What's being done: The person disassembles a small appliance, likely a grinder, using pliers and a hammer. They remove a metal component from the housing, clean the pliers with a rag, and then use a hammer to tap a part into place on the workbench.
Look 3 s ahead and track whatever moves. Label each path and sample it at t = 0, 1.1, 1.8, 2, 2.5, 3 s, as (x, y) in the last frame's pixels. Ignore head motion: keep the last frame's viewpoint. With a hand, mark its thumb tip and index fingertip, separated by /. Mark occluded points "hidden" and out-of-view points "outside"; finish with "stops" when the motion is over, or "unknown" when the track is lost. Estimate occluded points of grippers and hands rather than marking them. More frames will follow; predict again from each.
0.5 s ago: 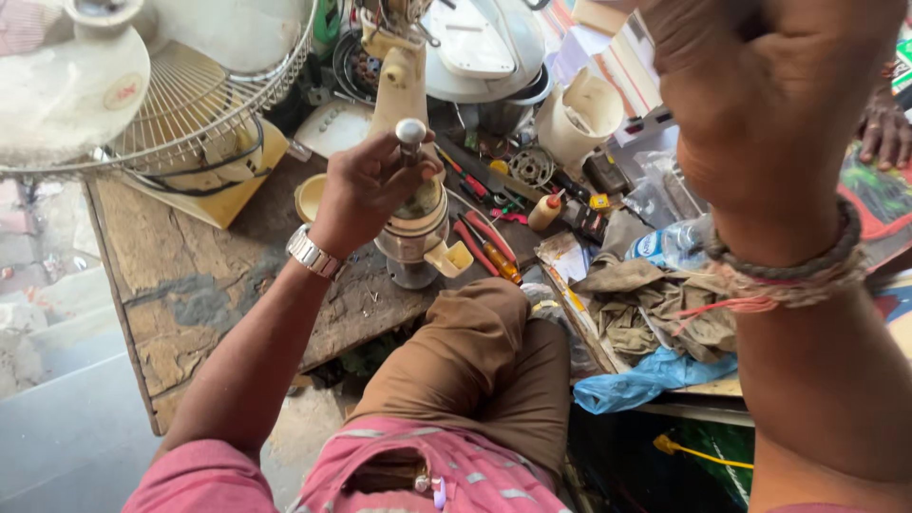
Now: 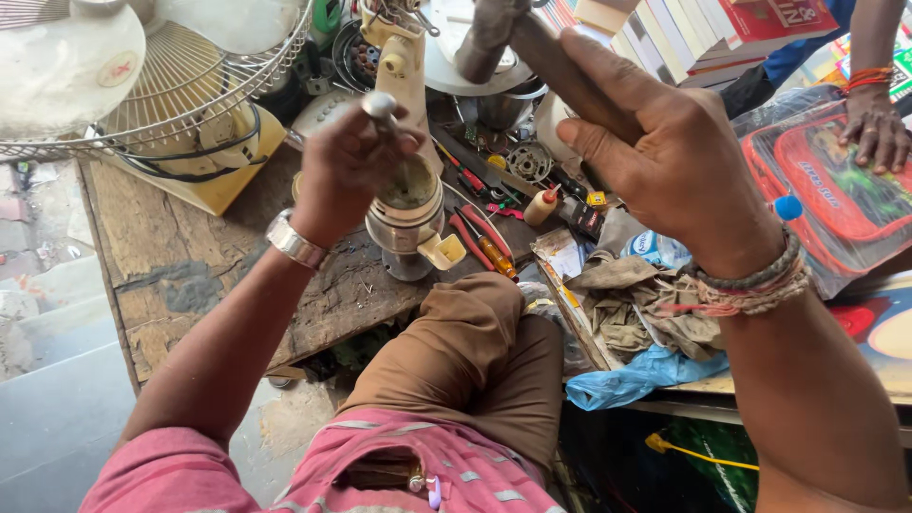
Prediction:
ball-peen hammer with wooden handle: (559, 71) hidden (592, 85) (613, 158) (389, 322) (379, 275)
steel punch rod: (382, 120) (404, 137) (376, 118) (306, 154) (294, 254) (298, 260)
left hand: (407, 142)/(405, 111) (424, 165)/(418, 128) (406, 140)/(403, 107) (344, 176)/(333, 149) (307, 294)/(320, 293) (288, 280)/(295, 253)
right hand: (566, 131)/(579, 38) (677, 59)/(681, 22) (592, 150)/(623, 58) (628, 222)/(647, 160) (414, 350)/(402, 317) (426, 337)/(416, 313)

